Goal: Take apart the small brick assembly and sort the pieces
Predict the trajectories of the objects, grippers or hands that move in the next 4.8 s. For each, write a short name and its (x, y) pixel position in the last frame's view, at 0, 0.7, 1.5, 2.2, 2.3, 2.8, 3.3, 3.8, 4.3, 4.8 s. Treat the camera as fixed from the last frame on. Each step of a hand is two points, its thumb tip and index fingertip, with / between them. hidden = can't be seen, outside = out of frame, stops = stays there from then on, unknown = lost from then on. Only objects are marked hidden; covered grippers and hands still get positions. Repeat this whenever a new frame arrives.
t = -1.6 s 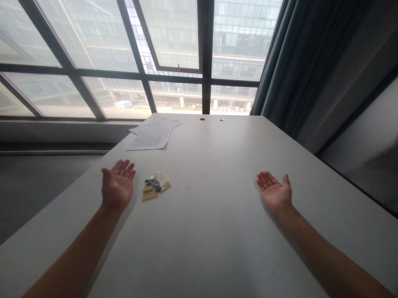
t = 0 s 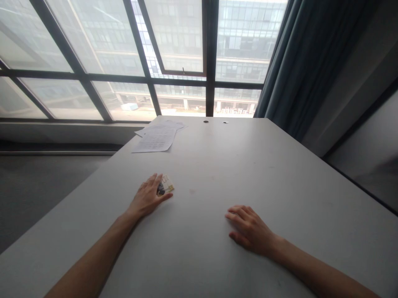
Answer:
pile of small white, gray and tan bricks: (164, 186) (218, 188) (213, 185) (216, 185) stops
left hand: (170, 192)/(160, 175) (220, 194)/(221, 180) (211, 194)/(209, 178) (208, 193)/(207, 180) (207, 193)/(206, 180) (204, 192)/(203, 181) (143, 189)/(143, 186) (180, 197)/(181, 195) (205, 190)/(205, 188) (203, 189)/(203, 185)
right hand: (231, 236)/(226, 219) (218, 212)/(225, 185) (211, 197)/(213, 175) (218, 195)/(222, 175) (218, 195)/(222, 175) (219, 193)/(222, 176) (219, 193)/(222, 177) (220, 192)/(221, 178) (218, 197)/(214, 188) (216, 197)/(211, 192)

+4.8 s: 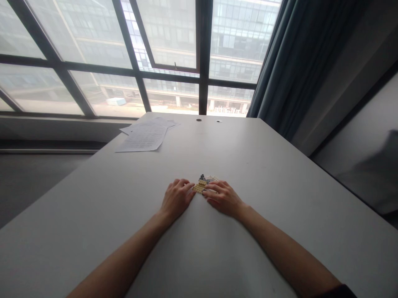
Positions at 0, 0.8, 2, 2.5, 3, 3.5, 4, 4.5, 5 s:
long tan studded plate: (199, 190) (199, 193) (204, 197) (206, 201) (205, 198) (204, 202) (202, 208) (197, 214) (197, 214)
left hand: (194, 191)/(195, 186) (193, 194)/(194, 191) (195, 201)/(198, 201) (200, 205)/(203, 205) (198, 201)/(199, 199) (204, 210)/(205, 195) (202, 214)/(206, 201) (196, 222)/(201, 203) (196, 221)/(200, 205)
right hand: (209, 200)/(203, 195) (209, 202)/(203, 191) (209, 201)/(207, 203) (212, 203)/(207, 199) (209, 202)/(211, 200) (206, 209)/(209, 209) (205, 211)/(207, 212) (220, 195)/(212, 194) (216, 196)/(214, 195)

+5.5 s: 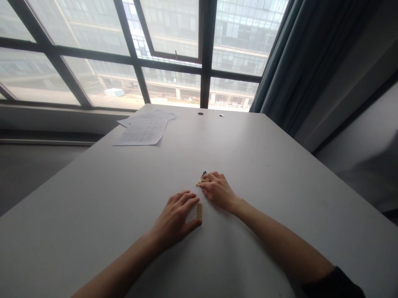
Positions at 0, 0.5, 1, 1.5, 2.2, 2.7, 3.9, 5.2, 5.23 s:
long tan studded plate: (200, 185) (198, 190) (198, 197) (201, 205) (203, 206) (202, 208) (205, 211) stops
left hand: (198, 220)/(200, 201) (198, 219)/(200, 204) (193, 201)/(195, 195) (196, 200)/(196, 200) (200, 207)/(202, 197) (200, 206)/(199, 206) (198, 217)/(202, 216) (197, 213)/(201, 210) (197, 213)/(201, 210)
right hand: (203, 190)/(198, 187) (200, 187)/(200, 188) (201, 198)/(200, 199) (201, 214)/(202, 206) (201, 216)/(202, 197) (203, 218)/(200, 197) (206, 220)/(205, 201) (207, 188)/(205, 185) (206, 188)/(205, 185)

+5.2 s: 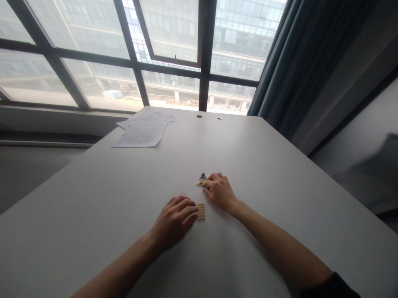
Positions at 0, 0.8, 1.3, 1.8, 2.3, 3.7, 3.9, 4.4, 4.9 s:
thin tan plate strip: (201, 185) (200, 183) (195, 201) (195, 202) (195, 210) hidden hidden (199, 212) (199, 212)
left hand: (195, 214)/(199, 212) (195, 214)/(199, 212) (191, 204)/(191, 198) (190, 203)/(191, 200) (194, 206)/(193, 200) (200, 225)/(206, 218) (199, 225)/(205, 218) (196, 215)/(200, 209) (196, 214)/(200, 210)
right hand: (204, 190)/(203, 187) (204, 182)/(203, 183) (201, 200)/(200, 202) (200, 206)/(199, 204) (194, 219)/(197, 205) (206, 220)/(205, 203) (205, 222)/(204, 202) (220, 197)/(215, 192) (217, 197)/(213, 195)

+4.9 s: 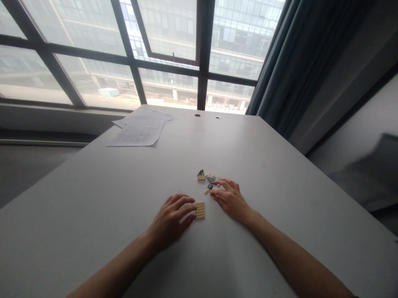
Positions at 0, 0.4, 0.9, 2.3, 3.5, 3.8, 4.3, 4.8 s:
short tan brick: (201, 177) (201, 177) (201, 177) (201, 179) (205, 198) (206, 198) (204, 201) (207, 202)
left hand: (193, 214)/(197, 209) (193, 214)/(197, 210) (194, 206)/(196, 202) (200, 182)/(201, 181) (204, 198)/(202, 194) (205, 199)/(204, 195) (203, 200)/(199, 196) (207, 201)/(204, 197)
right hand: (215, 196)/(211, 194) (216, 197)/(214, 194) (217, 197)/(214, 191) (217, 191)/(216, 187) (208, 203)/(209, 200) (206, 206)/(209, 197) (204, 211)/(203, 194) (206, 207)/(204, 196)

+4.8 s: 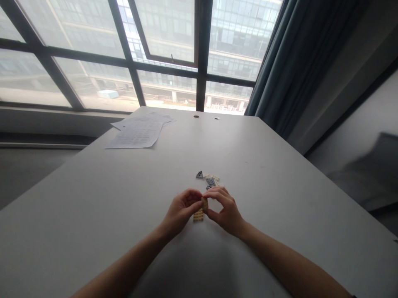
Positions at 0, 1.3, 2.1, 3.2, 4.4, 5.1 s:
small gray plate: hidden (210, 181) (211, 182) (208, 193) (214, 205) (213, 205)
left hand: (205, 203)/(202, 199) (206, 217)/(212, 209) (201, 207)/(205, 203) (202, 206)/(203, 197) (208, 216)/(213, 211) (208, 216)/(213, 212)
right hand: (205, 209)/(202, 198) (220, 193)/(217, 186) (213, 184)/(206, 178) (211, 196)/(206, 190) (218, 210)/(212, 201) (216, 210)/(210, 201)

